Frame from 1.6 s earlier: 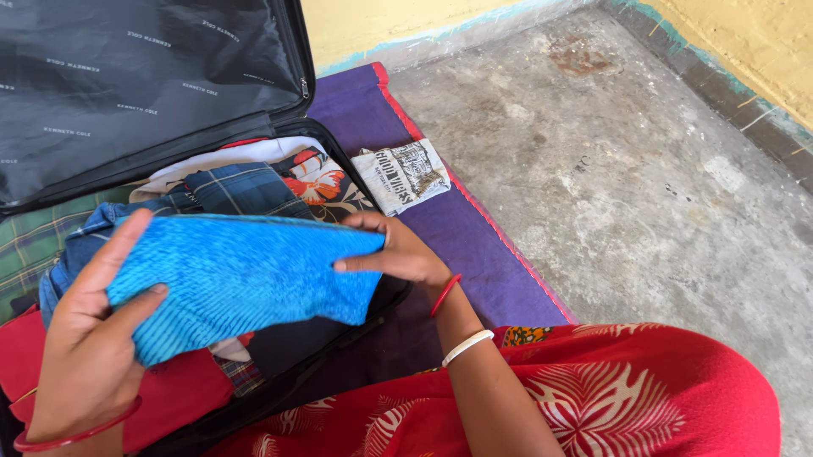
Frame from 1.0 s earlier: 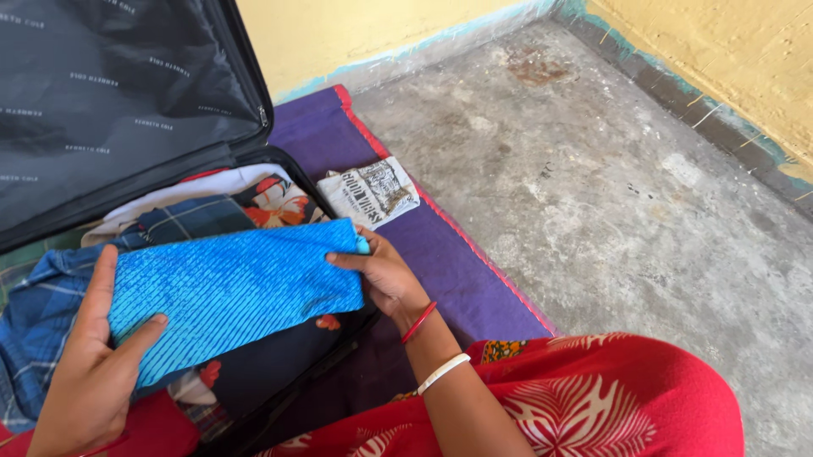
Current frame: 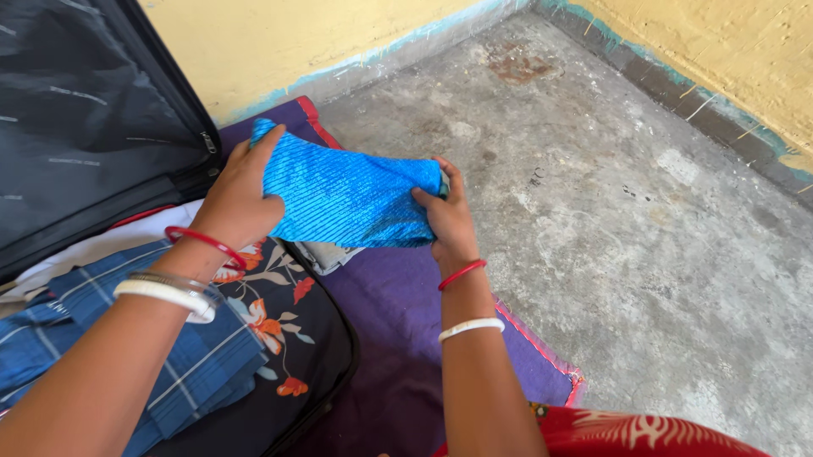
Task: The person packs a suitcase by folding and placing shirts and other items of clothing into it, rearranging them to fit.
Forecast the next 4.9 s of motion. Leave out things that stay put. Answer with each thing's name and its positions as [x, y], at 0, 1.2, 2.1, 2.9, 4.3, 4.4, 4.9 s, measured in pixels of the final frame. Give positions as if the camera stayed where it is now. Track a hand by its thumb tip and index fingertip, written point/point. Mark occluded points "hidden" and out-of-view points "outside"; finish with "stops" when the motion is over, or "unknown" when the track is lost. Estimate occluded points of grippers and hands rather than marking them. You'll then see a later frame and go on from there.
bright blue patterned cloth: [349, 197] [346, 210] [330, 208] [308, 175] [308, 210] [310, 206] [321, 223]
left hand: [271, 198]/[275, 126] [315, 230]/[304, 200] [290, 183]/[271, 205] [263, 182]/[307, 182] [314, 240]/[284, 214] [316, 231]/[296, 186] [303, 235]/[296, 214]
right hand: [414, 192]/[435, 160] [372, 162]/[382, 131] [308, 263]/[315, 194] [341, 210]/[312, 192] [327, 215]/[327, 190] [332, 209]/[335, 185] [322, 227]/[326, 202]

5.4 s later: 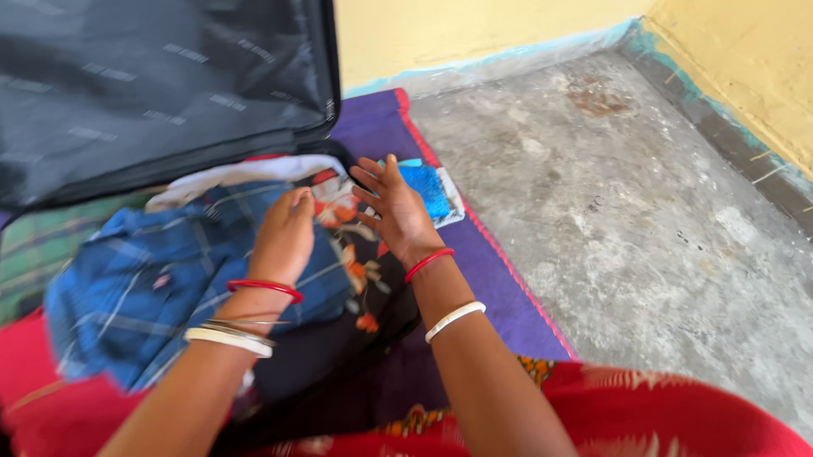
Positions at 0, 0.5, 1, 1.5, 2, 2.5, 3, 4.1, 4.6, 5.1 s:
blue plaid shirt: [191, 279] [191, 279] [224, 261] [227, 252] [239, 251] [190, 276] [178, 281] [210, 284] stops
left hand: [303, 193]/[311, 200] [161, 310]/[176, 298] [147, 322]/[60, 323] [158, 325]/[81, 310] [168, 336]/[110, 298] [43, 365]/outside [211, 295]/[196, 268] [358, 308]/[362, 280] [352, 288]/[331, 251] [344, 285]/[326, 239]
right hand: [391, 156]/[363, 159] [300, 245]/[292, 248] [259, 313]/[264, 271] [290, 277]/[288, 245] [306, 268]/[317, 222] [272, 304]/[258, 255] [260, 320]/[250, 268] [366, 251]/[381, 216] [369, 289]/[377, 237] [381, 276]/[382, 236]

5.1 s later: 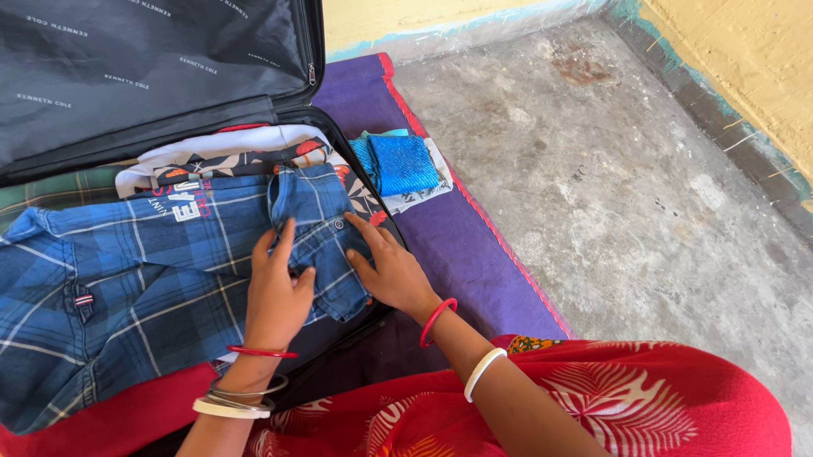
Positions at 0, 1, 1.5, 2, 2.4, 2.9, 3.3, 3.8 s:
blue plaid shirt: [178, 277] [125, 290] [83, 290] [83, 289] [62, 294] [6, 299] outside outside
left hand: [313, 264]/[292, 218] [185, 230]/[228, 203] [184, 262]/[167, 230] [190, 264]/[160, 222] [166, 272]/[150, 218] outside outside outside
right hand: [350, 253]/[350, 212] [276, 259]/[279, 208] [186, 327]/[160, 271] [219, 309]/[207, 257] [190, 310]/[174, 258] [84, 308]/[67, 265] [43, 338]/[23, 300] [42, 350]/[33, 304]

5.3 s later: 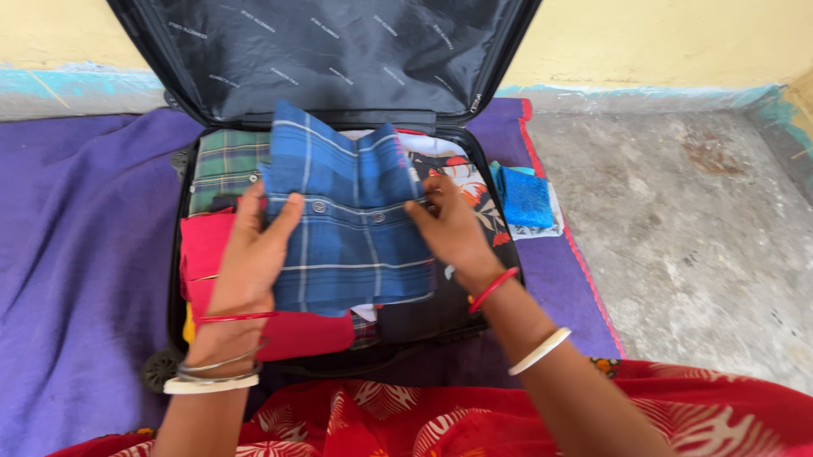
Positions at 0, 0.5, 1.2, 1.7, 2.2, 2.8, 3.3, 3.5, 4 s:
blue plaid shirt: [349, 216] [378, 243] [377, 243] [371, 241] [373, 242] [372, 239] stops
left hand: [295, 205]/[284, 183] [315, 258]/[294, 249] [309, 282]/[323, 263] [317, 294]/[311, 250] [345, 310]/[311, 274] [354, 312]/[314, 265] [349, 300]/[331, 289] [336, 299]/[335, 283] [352, 306]/[339, 281]
right hand: [408, 207]/[419, 195] [406, 278]/[408, 244] [364, 315]/[348, 266] [350, 304]/[332, 261] [380, 303]/[369, 274] [381, 304]/[368, 275] [388, 291]/[373, 272] [376, 303]/[365, 280] [373, 299]/[365, 278]

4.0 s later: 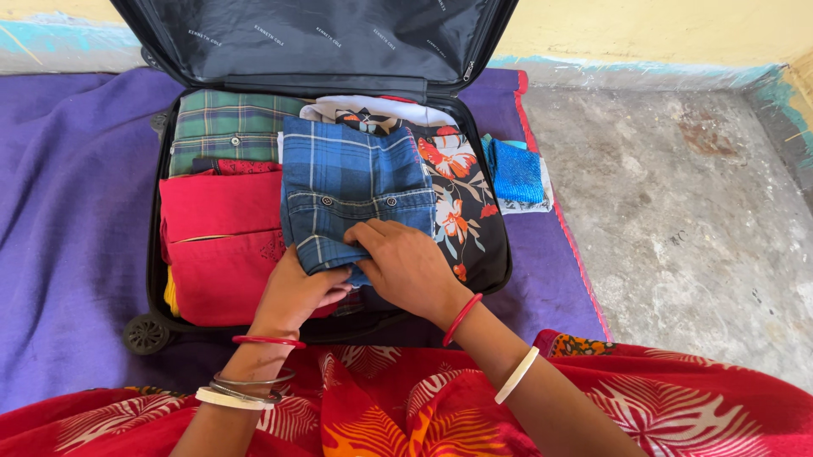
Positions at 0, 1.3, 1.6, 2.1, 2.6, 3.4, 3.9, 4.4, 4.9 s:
blue plaid shirt: [357, 201] [355, 203] [354, 204] [360, 202] [360, 202] [360, 202] [368, 207] [382, 208] [381, 212]
left hand: [340, 271]/[327, 247] [287, 256]/[288, 230] [297, 243]/[293, 199] [354, 182]/[350, 145] [349, 195]/[310, 138] [301, 229]/[272, 200] [307, 208]/[320, 207] [332, 206]/[331, 191] [326, 208]/[321, 196]
right hand: [360, 262]/[352, 241] [328, 294]/[337, 250] [326, 297]/[327, 257] [363, 178]/[373, 135] [385, 183]/[403, 153] [393, 234]/[393, 201] [436, 210]/[436, 206] [428, 216]/[427, 203] [432, 224]/[436, 203]

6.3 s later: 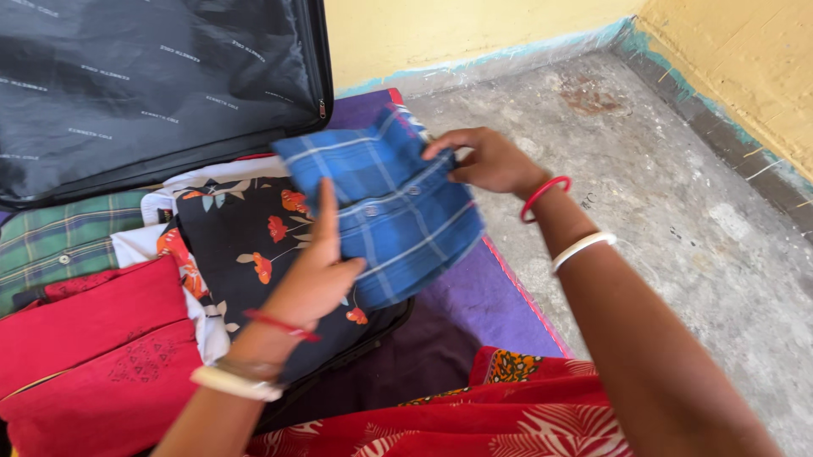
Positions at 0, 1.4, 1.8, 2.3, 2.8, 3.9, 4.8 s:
blue plaid shirt: [387, 203] [434, 230] [429, 233] [426, 230] [427, 236] [433, 254] [433, 254]
left hand: [362, 263]/[323, 178] [436, 280]/[431, 240] [433, 288]/[434, 261] [436, 275]/[438, 264] [456, 316]/[441, 266] [151, 309]/[180, 295] [57, 385]/outside
right hand: [449, 179]/[422, 159] [478, 243]/[466, 211] [465, 264]/[447, 232] [469, 271]/[459, 247] [452, 273]/[450, 250] [295, 268]/[280, 256] [130, 387]/[145, 346]

